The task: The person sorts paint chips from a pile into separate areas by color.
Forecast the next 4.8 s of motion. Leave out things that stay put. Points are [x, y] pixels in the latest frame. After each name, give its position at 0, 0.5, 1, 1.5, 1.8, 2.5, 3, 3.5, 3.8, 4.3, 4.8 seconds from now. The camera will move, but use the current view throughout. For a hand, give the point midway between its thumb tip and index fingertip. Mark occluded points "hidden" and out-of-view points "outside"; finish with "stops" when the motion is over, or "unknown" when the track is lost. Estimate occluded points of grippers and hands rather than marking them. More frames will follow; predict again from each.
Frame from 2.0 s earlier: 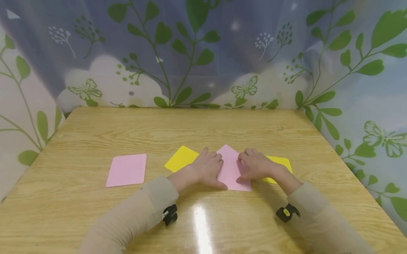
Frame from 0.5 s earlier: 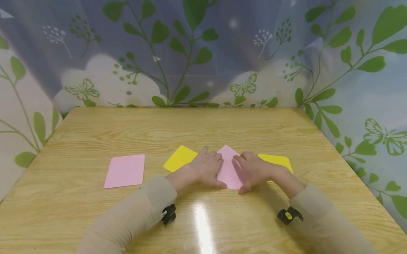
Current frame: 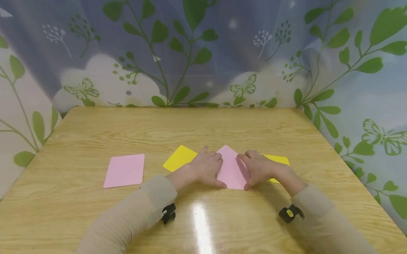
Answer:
pink square paint chip: [230, 174] [230, 173] [230, 173] [230, 173] [230, 168] [200, 159] [162, 162] [132, 165] [122, 165] [113, 168] [114, 171]
right hand: [239, 170] [238, 169] [237, 170] [238, 172] [237, 166] [209, 157] [174, 161] [147, 162] [137, 163] [130, 166] [132, 169]

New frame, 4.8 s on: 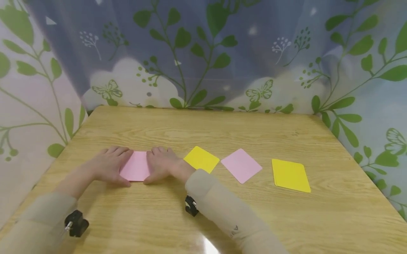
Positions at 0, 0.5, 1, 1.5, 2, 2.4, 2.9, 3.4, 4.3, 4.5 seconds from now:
pink square paint chip: [136, 166] [139, 167] [140, 167] [141, 166] stops
yellow square paint chip: [201, 160] [201, 160] [201, 160] [201, 160] [201, 160] [201, 160] [203, 164] [209, 163] stops
left hand: [137, 164] [139, 164] [141, 163] [141, 163] [151, 155] [173, 155] [194, 157] [198, 159] stops
right hand: [150, 166] [152, 166] [152, 165] [153, 164] [167, 154] [190, 155] [205, 162] [212, 161] stops

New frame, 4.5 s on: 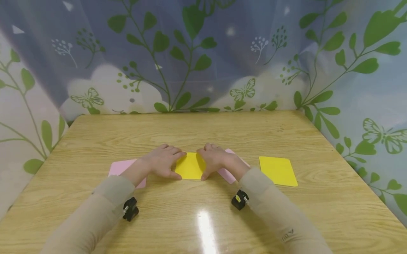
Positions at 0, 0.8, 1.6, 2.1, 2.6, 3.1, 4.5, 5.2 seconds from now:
yellow square paint chip: [190, 165] [190, 164] [189, 164] [191, 161] [200, 158] [221, 160] [278, 166] [277, 169]
left hand: [185, 163] [185, 163] [184, 163] [186, 160] [194, 159] [210, 161] [264, 164] [264, 166]
right hand: [199, 163] [201, 165] [197, 164] [199, 161] [208, 159] [227, 162] [283, 165] [281, 168]

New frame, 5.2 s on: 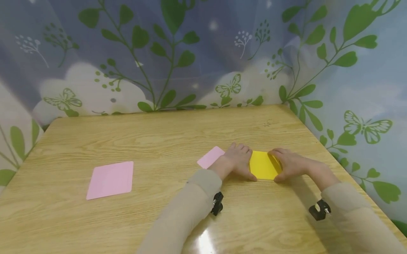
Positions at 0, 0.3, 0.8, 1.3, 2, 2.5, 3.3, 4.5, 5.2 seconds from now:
pink square paint chip: [213, 159] [213, 159] [213, 159] [220, 169] [216, 169] [212, 169] [208, 167] stops
left hand: [252, 162] [252, 162] [231, 154] [219, 156] [218, 157] [214, 158] [207, 160] stops
right hand: [268, 164] [267, 164] [253, 152] [229, 160] [222, 162] [217, 165] [220, 161] [219, 163] [219, 164]

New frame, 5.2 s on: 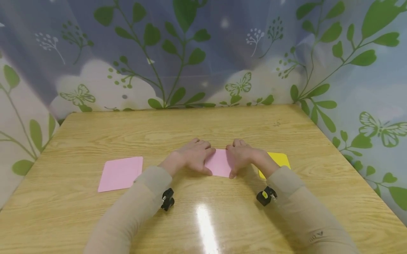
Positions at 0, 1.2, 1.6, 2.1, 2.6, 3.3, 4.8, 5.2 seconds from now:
pink square paint chip: [219, 163] [218, 164] [218, 160] [212, 155] [198, 150] [161, 151] [120, 173] [121, 173]
left hand: [214, 160] [212, 161] [214, 157] [208, 153] [194, 149] [156, 152] [121, 171] [121, 171]
right hand: [227, 163] [224, 166] [223, 161] [217, 155] [205, 151] [172, 151] [134, 170] [134, 171]

